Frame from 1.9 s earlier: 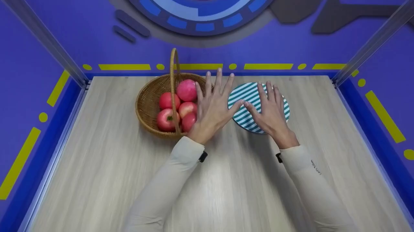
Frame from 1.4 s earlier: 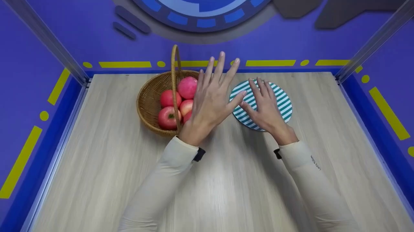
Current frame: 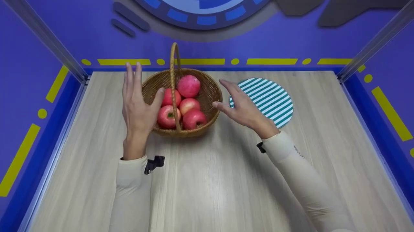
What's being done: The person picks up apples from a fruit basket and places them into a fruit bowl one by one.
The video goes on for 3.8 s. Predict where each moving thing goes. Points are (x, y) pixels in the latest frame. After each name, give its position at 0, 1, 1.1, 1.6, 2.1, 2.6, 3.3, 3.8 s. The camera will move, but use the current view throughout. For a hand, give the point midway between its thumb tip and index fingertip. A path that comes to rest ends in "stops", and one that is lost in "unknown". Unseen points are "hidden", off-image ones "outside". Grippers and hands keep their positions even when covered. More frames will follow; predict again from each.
left hand: (154, 78) (144, 104) (144, 105) (145, 109) (145, 109) (145, 110) (146, 112) (150, 110)
right hand: (218, 94) (198, 109) (197, 111) (193, 117) (193, 120) (203, 114) (214, 108) (218, 106)

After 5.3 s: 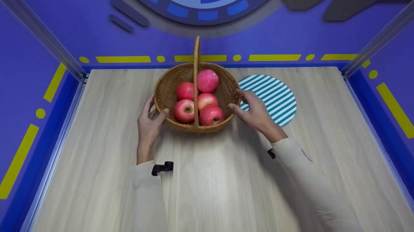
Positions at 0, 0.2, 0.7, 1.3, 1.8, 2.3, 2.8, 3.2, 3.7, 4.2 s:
red apple: (212, 116) (212, 116) (212, 116) (202, 113) (202, 113) (203, 110) (208, 100) (221, 93) (235, 82) (243, 76)
right hand: (235, 100) (234, 97) (215, 108) (211, 114) (211, 116) (214, 111) (223, 101) (233, 94) (246, 85) (253, 79)

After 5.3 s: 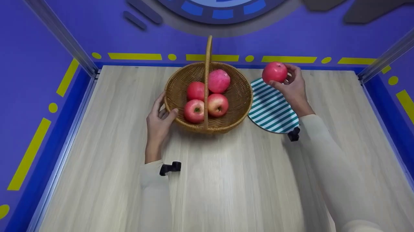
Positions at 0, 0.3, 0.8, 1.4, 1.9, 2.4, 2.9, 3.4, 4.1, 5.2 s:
red apple: (274, 74) (276, 75) (275, 79) (274, 82) stops
right hand: (279, 76) (280, 77) (279, 80) (278, 83) (277, 85) (277, 86) (282, 81) (282, 77) (266, 73) (230, 91)

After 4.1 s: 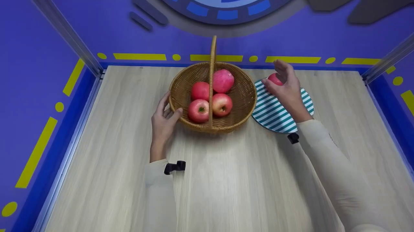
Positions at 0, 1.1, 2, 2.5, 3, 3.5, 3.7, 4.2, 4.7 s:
red and yellow apple: (221, 104) (221, 104) (221, 104) (221, 105) (220, 107) (220, 113) (221, 114) (219, 110) (221, 106)
right hand: (270, 73) (235, 91) (222, 106) (222, 104) (223, 106) (220, 115) (222, 118) (220, 113) (221, 108)

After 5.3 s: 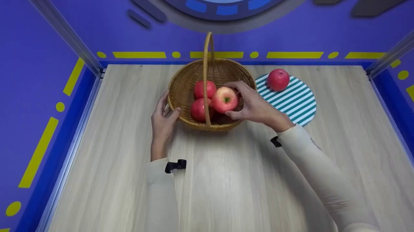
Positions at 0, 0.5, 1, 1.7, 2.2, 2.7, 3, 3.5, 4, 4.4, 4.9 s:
red and yellow apple: (224, 100) (233, 95) (243, 89) (257, 85) (268, 83) (274, 83) (275, 85) (274, 89) (269, 92) (268, 95) (267, 96)
right hand: (227, 103) (236, 97) (246, 92) (260, 87) (271, 84) (277, 86) (278, 87) (277, 90) (272, 93) (270, 96) (270, 97)

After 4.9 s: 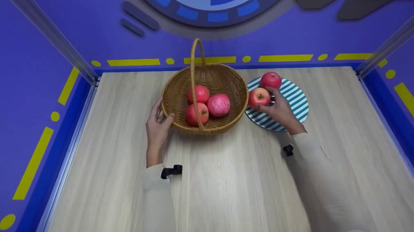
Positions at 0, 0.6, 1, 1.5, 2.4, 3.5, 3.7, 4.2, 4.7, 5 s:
right hand: (262, 100) (262, 101) (262, 99) (264, 97) (254, 85) (227, 96) (225, 96) (222, 99) (223, 104) (223, 106)

